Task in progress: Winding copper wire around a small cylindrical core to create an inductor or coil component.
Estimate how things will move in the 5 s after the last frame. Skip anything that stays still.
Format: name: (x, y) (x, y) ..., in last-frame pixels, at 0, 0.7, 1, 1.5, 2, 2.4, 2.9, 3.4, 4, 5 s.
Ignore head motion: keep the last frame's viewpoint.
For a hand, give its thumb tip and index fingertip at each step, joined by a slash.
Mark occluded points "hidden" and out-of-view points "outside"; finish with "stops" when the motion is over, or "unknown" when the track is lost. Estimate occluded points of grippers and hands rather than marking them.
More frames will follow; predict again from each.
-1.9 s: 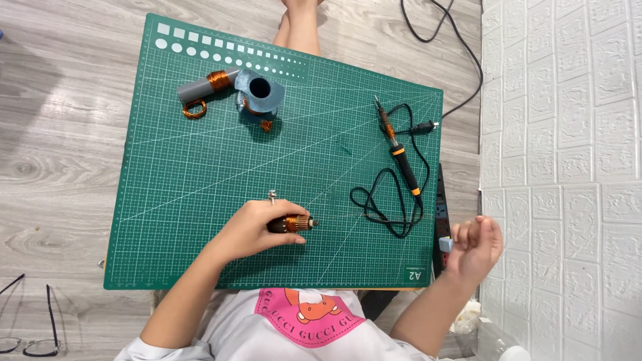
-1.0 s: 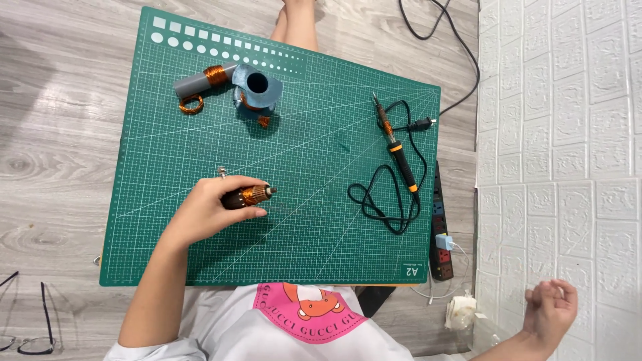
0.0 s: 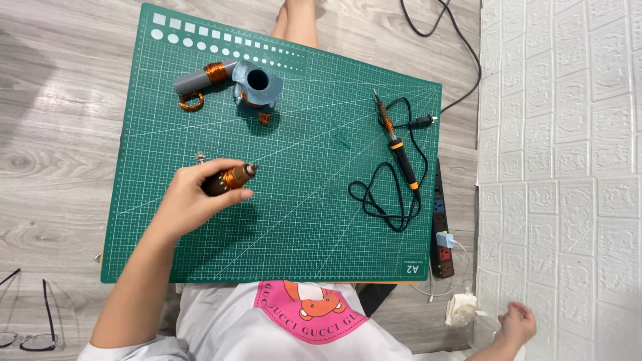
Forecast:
copper-wound motor armature: (229, 178) (293, 181) (252, 48) (242, 38) (224, 90) (266, 67) (307, 139) (308, 149) (300, 148) (301, 151)
blue plastic motor housing: (258, 87) (258, 87) (258, 87) (261, 93) (265, 90) (275, 115) hidden hidden (277, 157) (277, 157)
thin copper wire strand: hidden hidden hidden hidden (288, 113) (355, 209) (381, 232) (364, 229) hidden hidden
left hand: (262, 196)/(258, 167) (303, 189)/(306, 161) (289, 78)/(278, 37) (276, 57)/(261, 13) (268, 119)/(245, 59) (296, 81)/(282, 44) (323, 146)/(316, 120) (323, 153)/(310, 136) (313, 168)/(297, 123) (316, 171)/(306, 140)
right hand: (488, 316)/(497, 309) (343, 201)/(343, 149) (280, 108)/(278, 70) (247, 121)/(268, 102) (240, 131)/(243, 123) (254, 123)/(269, 87) (283, 176)/(293, 136) (325, 156)/(311, 120) (328, 161)/(318, 133) (562, 220)/(524, 206)

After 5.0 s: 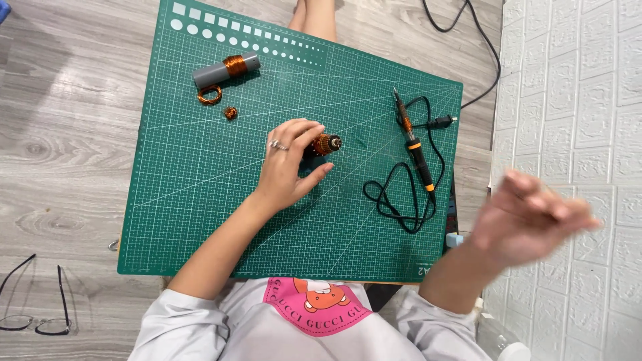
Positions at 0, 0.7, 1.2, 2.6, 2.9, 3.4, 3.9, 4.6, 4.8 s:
thin copper wire strand: hidden (349, 160) hidden hidden hidden (348, 139) hidden hidden hidden
left hand: (335, 166)/(326, 134) (381, 173)/(417, 177) (422, 134)/(441, 144) (374, 267)/(381, 288) (362, 254)/(373, 253) (328, 169)/(339, 165) (341, 179)/(358, 173) (337, 160)/(348, 175) (332, 159)/(340, 175)
right hand: (593, 230)/(555, 214) (627, 326)/(590, 309) (448, 269)/(435, 259) (392, 219)/(374, 201) (343, 163)/(327, 168) (368, 114)/(354, 117) (419, 186)/(409, 196) (467, 247)/(457, 254) (497, 268)/(492, 277)

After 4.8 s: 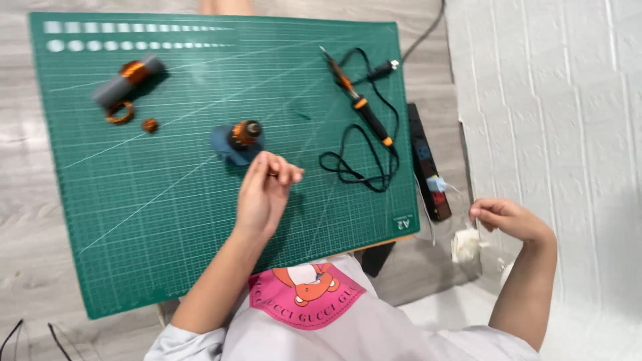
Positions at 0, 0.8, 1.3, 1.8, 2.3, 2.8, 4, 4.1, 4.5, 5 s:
thin copper wire strand: hidden (307, 178) hidden hidden hidden (284, 152) (285, 183) (275, 182) (278, 187) (282, 193)
left hand: (264, 155)/(276, 169) (266, 145)/(277, 160) (249, 146)/(261, 163) (253, 146)/(263, 162) (251, 120)/(270, 139) (321, 173)/(339, 185) (258, 170)/(284, 154) (250, 156)/(275, 150) (309, 160)/(307, 155) (307, 208)/(312, 208)
right hand: (473, 215)/(471, 225) (524, 225)/(525, 227) (564, 290)/(562, 289) (540, 297)/(537, 291) (456, 181)/(454, 157) (315, 141)/(297, 155) (291, 190)/(284, 206) (288, 192)/(280, 207) (305, 199)/(286, 207) (291, 176)/(278, 188)

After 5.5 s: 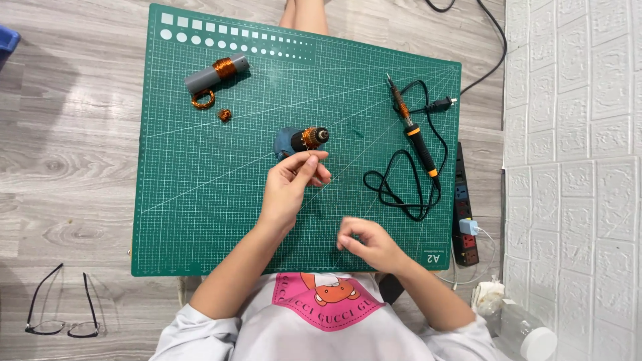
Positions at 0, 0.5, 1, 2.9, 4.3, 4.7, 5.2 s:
copper-wound motor armature: (309, 138) (309, 138) (309, 138) (312, 140) (309, 122) stops
blue plastic motor housing: (288, 143) (288, 143) (288, 143) (296, 143) (293, 123) stops
thin copper wire strand: (326, 201) hidden hidden hidden (318, 178) (315, 169) (342, 189)
left hand: (314, 162)/(327, 157) (307, 167)/(317, 162) (302, 163)/(312, 157) (426, 210)/(442, 211) (318, 154)/(336, 153) (310, 131)/(330, 142) (302, 128)/(320, 147)
right hand: (343, 236)/(342, 248) (430, 295)/(428, 297) (423, 303)/(416, 284) (293, 153)/(311, 135) (317, 189)/(310, 206) (321, 192)/(313, 209) (402, 258)/(408, 274)

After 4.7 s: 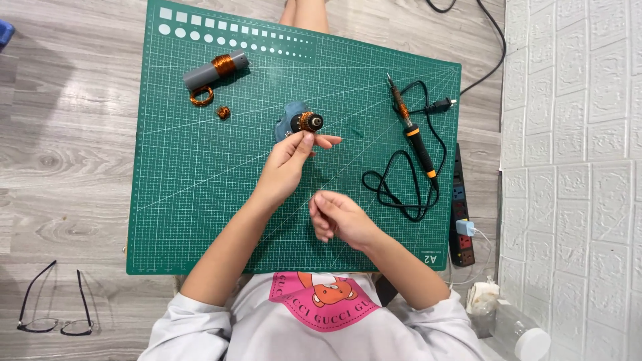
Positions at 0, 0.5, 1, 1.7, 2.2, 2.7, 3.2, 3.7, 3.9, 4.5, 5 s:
thin copper wire strand: (315, 172) (341, 192) hidden hidden (350, 206) (328, 214) (349, 221) (319, 196) (320, 196) (322, 188) (325, 180)
left hand: (310, 134)/(330, 145) (303, 131)/(320, 151) (308, 132)/(318, 151) (318, 147)/(327, 154) (305, 171)/(323, 175) (258, 151)/(267, 177) (294, 185)/(305, 207) (318, 205)/(331, 223) (320, 205)/(335, 221) (323, 181)/(344, 170) (306, 137)/(322, 138)
right hand: (321, 195)/(312, 212) (400, 262)/(406, 278) (462, 264)/(458, 277) (437, 250)/(423, 263) (412, 256)/(397, 251) (417, 251)/(415, 269) (403, 250)/(397, 250) (324, 167)/(303, 157) (310, 153)/(294, 158) (379, 149)/(358, 144) (348, 195)/(329, 199)

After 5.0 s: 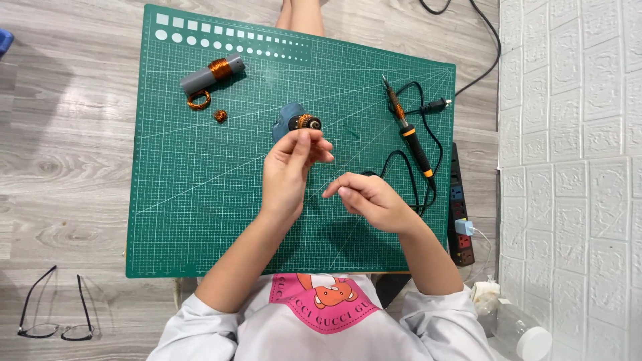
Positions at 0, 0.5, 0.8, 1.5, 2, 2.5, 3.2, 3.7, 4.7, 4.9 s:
thin copper wire strand: (323, 175) (321, 170) (320, 166) (318, 158) (326, 134) (332, 152) (349, 101) (369, 160) hidden hidden
left hand: (304, 133)/(320, 133) (350, 205)/(362, 187) (338, 203)/(347, 190) (360, 243)/(368, 219) (322, 130)/(320, 104) (322, 133)/(318, 103) (318, 130)/(316, 99) (320, 132)/(316, 106) stops
right hand: (347, 190)/(327, 195) (360, 203)/(349, 216) (333, 161)/(314, 173) (327, 130)/(316, 147) (339, 133)/(327, 134) (354, 165)/(342, 167) (390, 76)/(380, 75) (456, 201)/(449, 199) (483, 291)/(474, 292) (483, 295)/(474, 297)

